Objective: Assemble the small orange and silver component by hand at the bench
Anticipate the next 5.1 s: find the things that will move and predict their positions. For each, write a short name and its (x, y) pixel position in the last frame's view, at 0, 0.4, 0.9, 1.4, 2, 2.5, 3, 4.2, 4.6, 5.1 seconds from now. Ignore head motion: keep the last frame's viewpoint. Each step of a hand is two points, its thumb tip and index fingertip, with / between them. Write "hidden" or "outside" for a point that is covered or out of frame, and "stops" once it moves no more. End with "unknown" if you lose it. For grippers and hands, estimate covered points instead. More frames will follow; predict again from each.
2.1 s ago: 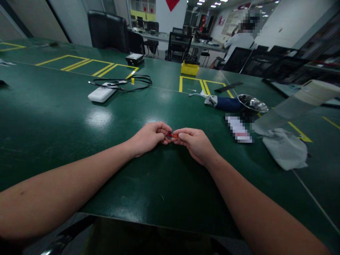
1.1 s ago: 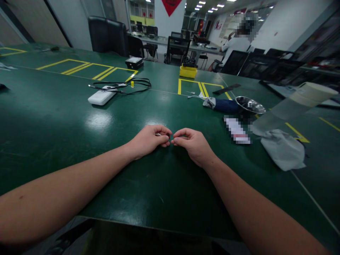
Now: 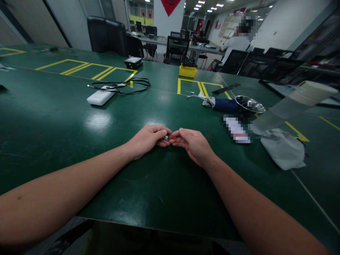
left hand: (169, 133)/(173, 134) (169, 132)/(174, 134) (170, 139)/(173, 136) (171, 138)/(174, 136) (166, 126)/(172, 132) (164, 124)/(172, 132) (165, 125)/(173, 133) (169, 131)/(172, 133) (167, 127)/(172, 133) (166, 127)/(172, 133)
right hand: (179, 129)/(173, 135) (178, 131)/(173, 136) (174, 139)/(172, 137) (173, 141)/(173, 137) (185, 124)/(175, 135) (187, 123)/(175, 135) (186, 123)/(175, 135) (182, 126)/(174, 135) (186, 123)/(175, 135) (185, 123)/(175, 135)

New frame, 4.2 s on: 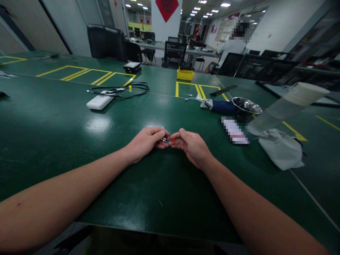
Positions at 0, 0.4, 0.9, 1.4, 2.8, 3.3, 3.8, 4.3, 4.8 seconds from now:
left hand: (167, 134)/(170, 136) (165, 130)/(170, 136) (164, 130)/(170, 136) (168, 142)/(171, 138) (167, 134)/(171, 136) (167, 135)/(171, 137) (168, 135)/(171, 137) stops
right hand: (180, 129)/(172, 138) (183, 126)/(173, 138) (183, 126)/(173, 138) (173, 140)/(171, 139) (178, 131)/(171, 138) (175, 135)/(170, 139) (175, 135)/(170, 139) (174, 137)/(169, 140) (173, 138)/(169, 140)

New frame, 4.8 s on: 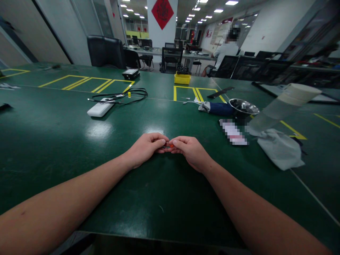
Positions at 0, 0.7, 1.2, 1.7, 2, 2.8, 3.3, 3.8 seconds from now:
left hand: (168, 142)/(171, 142) (168, 145)/(170, 141) (168, 145)/(171, 142) (166, 143)/(170, 145) (170, 146)/(175, 144) (170, 149)/(172, 151) stops
right hand: (172, 142)/(168, 144) (172, 145)/(170, 143) (173, 144)/(171, 142) (176, 147)/(173, 148) (176, 145)/(173, 146) (267, 159)/(261, 158) (245, 121)/(239, 119) unknown

